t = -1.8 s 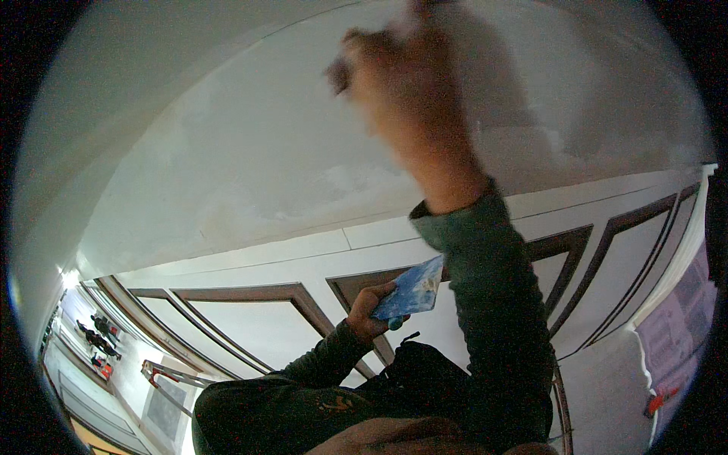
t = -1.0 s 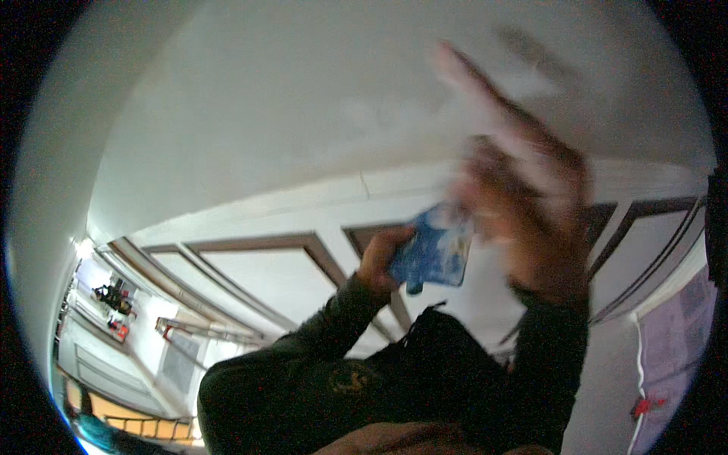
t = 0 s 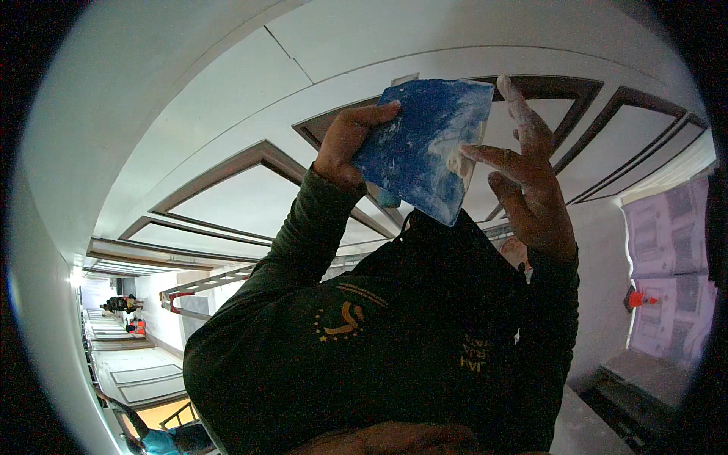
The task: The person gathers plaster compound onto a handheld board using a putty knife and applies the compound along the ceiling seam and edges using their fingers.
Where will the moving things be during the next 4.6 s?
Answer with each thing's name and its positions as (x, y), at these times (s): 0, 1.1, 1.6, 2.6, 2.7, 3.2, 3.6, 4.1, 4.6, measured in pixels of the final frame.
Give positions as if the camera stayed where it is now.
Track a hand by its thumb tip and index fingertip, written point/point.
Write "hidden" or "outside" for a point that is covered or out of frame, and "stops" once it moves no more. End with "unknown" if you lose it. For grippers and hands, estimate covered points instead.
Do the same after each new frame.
blue plastic plastering board: (429, 144) (428, 138) (417, 112) (386, 128) (389, 127) (386, 130) (389, 130) (387, 131) (388, 136)
metal putty knife with teal handle: (397, 142) (406, 182) (405, 155) (377, 170) (379, 169) (376, 171) (379, 171) (375, 173) (374, 177)
left hand: (391, 105)/(408, 110) (397, 116)/(413, 120) (385, 107)/(402, 108) (358, 122)/(372, 123) (361, 126)/(375, 125) (359, 124)/(377, 124) (361, 123)/(379, 125) (355, 125)/(371, 125) (359, 125)/(372, 122)
right hand: (488, 172)/(470, 151) (494, 158)/(483, 148) (502, 148)/(491, 119) unknown

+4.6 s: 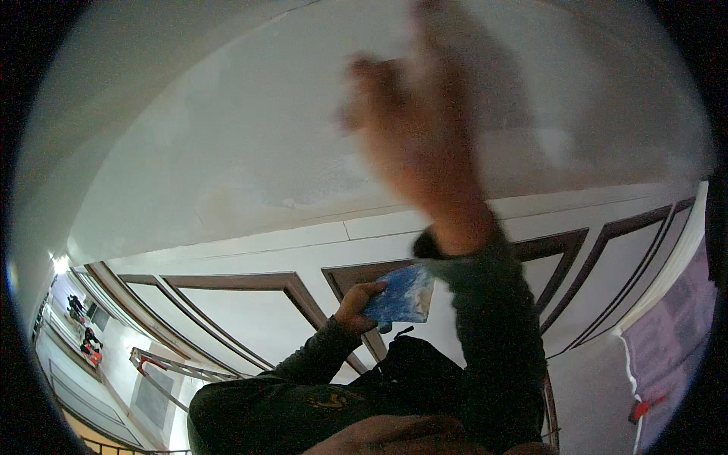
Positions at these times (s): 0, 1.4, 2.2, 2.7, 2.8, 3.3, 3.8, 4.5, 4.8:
blue plastic plastering board: (402, 296) (409, 298) (384, 295) (412, 297) (414, 300) (420, 303) (415, 304) (405, 288) (403, 288)
metal putty knife with teal handle: (384, 326) (388, 330) (374, 331) (390, 294) (393, 297) (400, 297) (395, 300) (381, 323) (377, 324)
left hand: (381, 284)/(391, 282) (390, 286)/(401, 289) (365, 281)/(377, 280) (387, 274)/(402, 274) (387, 275)/(402, 274) (397, 267)/(410, 274) (392, 274)/(404, 273) (377, 269)/(388, 265) (380, 270)/(392, 270)
right hand: (348, 83)/(365, 54) (476, 62)/(491, 27) (385, 277)/(356, 213) (472, 288)/(464, 265) (466, 294)/(457, 273) (459, 296)/(443, 292) (464, 311)/(441, 303) (511, 264)/(510, 200) (458, 88)/(469, 24)

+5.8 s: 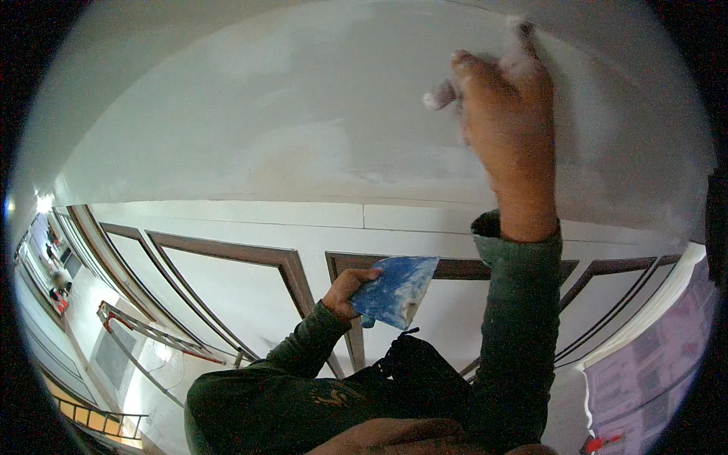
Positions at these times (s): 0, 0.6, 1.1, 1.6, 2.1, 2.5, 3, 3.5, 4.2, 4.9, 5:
blue plastic plastering board: (396, 290) (392, 291) (376, 294) (388, 294) (383, 293) (397, 300) (385, 296) (370, 309) (421, 303) stops
metal putty knife with teal handle: (367, 322) (365, 323) (356, 325) (361, 324) (358, 325) (369, 329) (359, 327) (359, 329) (402, 292) stops
left hand: (375, 269)/(387, 274) (368, 276)/(383, 275) (362, 274)/(375, 278) (364, 279)/(378, 279) (366, 276)/(378, 279) (377, 279)/(389, 283) (365, 279)/(376, 284) (365, 280)/(376, 274) (407, 264)/(411, 273) stops
right hand: (456, 57)/(471, 37) (508, 71)/(514, 56) (310, 55)/(371, 4) (504, 53)/(510, 26) (484, 97)/(486, 35) (559, 119)/(562, 87) (497, 97)/(514, 75) (243, 127)/(272, 45) (477, 314)/(464, 299) (452, 329)/(438, 321) (453, 327)/(440, 320)

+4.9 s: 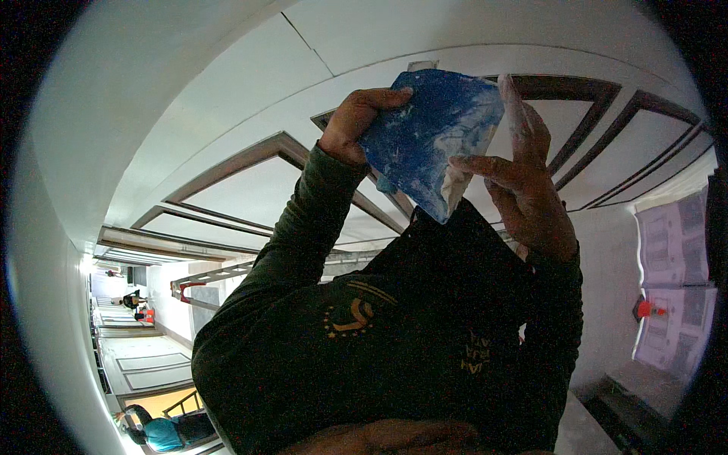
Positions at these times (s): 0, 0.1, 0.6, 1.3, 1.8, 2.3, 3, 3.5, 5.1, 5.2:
blue plastic plastering board: (432, 139) (435, 135) (415, 115) (399, 106) (397, 109) (395, 115) (396, 119) (386, 122) (406, 127) (389, 137)
metal putty knife with teal handle: (404, 129) (408, 125) (384, 157) (370, 152) (369, 156) (364, 166) (371, 170) (366, 171) (381, 178) (371, 180)
left hand: (402, 89)/(421, 100) (400, 87)/(418, 96) (383, 89)/(399, 93) (364, 88)/(381, 87) (363, 92)/(380, 89) (358, 97)/(377, 95) (363, 105)/(377, 104) (356, 108)/(375, 102) (368, 114)/(385, 113) (361, 116)/(375, 113)
right hand: (486, 167)/(460, 159) (486, 164)/(462, 156) (527, 142)/(500, 110) unknown

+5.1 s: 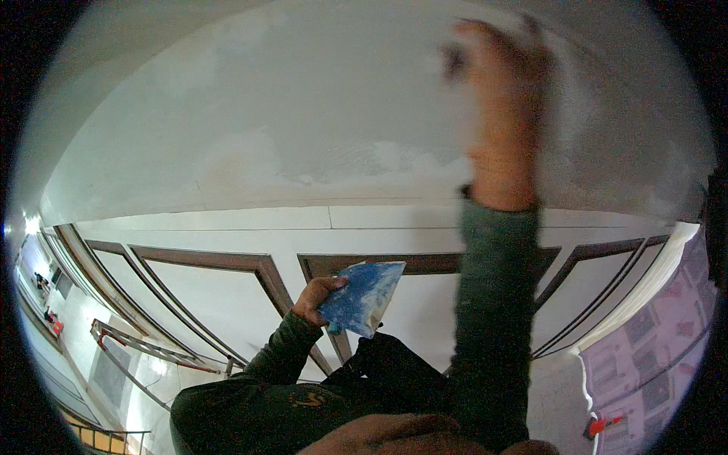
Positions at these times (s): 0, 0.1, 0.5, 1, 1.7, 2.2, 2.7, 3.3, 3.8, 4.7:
blue plastic plastering board: (362, 296) (348, 300) (337, 292) (333, 302) (345, 301) (395, 308) (456, 329) (461, 331) (469, 345) (501, 354)
metal putty knife with teal handle: (334, 329) (327, 328) (312, 327) (317, 322) (324, 316) (354, 328) (418, 344) (420, 340) (458, 323) (484, 340)
left hand: (338, 280)/(349, 282) (332, 280)/(343, 280) (318, 281)/(330, 280) (320, 271)/(331, 268) (335, 262)/(351, 262) (383, 281)/(394, 276) (453, 306)/(457, 316) (462, 301)/(460, 313) (484, 309)/(482, 318) (497, 323)/(502, 336)
right hand: (326, 60)/(330, 36) (250, 89)/(252, 64) (506, 82)/(526, 62) (196, 142)/(229, 45) (254, 149)/(265, 76) (502, 343)/(517, 315) (479, 401)/(476, 396) (496, 394)/(511, 387) (498, 390)/(507, 377) (468, 376)/(483, 360)

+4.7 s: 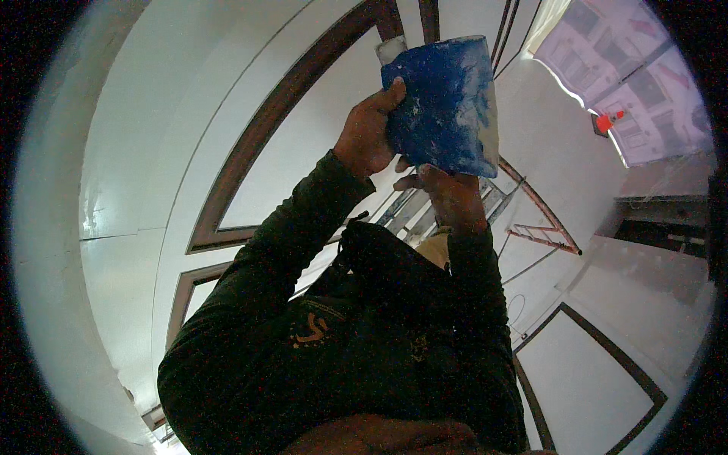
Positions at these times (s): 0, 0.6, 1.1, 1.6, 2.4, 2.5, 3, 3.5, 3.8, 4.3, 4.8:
blue plastic plastering board: (441, 108) (369, 52) (388, 58) (371, 50) (385, 65) (384, 58) (384, 64) (380, 65) (399, 83) (415, 96) (414, 106)
metal putty knife with teal handle: (404, 108) (507, 149) (510, 166) (479, 155) (529, 142) (521, 176) (482, 149) (508, 186) (480, 183) (521, 127) (482, 139)
left hand: (397, 78)/(423, 85) (325, 54)/(349, 40) (353, 66)/(368, 51) (344, 65)/(347, 40) (350, 75)/(358, 53) (345, 70)/(356, 47) (360, 82)/(363, 56) (337, 72)/(353, 47) (355, 82)/(375, 56) (378, 85)/(394, 78) (378, 94)/(399, 89)
right hand: (423, 165)/(427, 129) (507, 190)/(511, 165) (516, 206)/(519, 179) (488, 197)/(498, 170) (532, 182)/(518, 159) (508, 213)/(510, 192) (490, 189)/(498, 162) (496, 216)/(496, 212) (489, 210)/(480, 203) (515, 165)/(540, 141) (498, 175)/(507, 149)

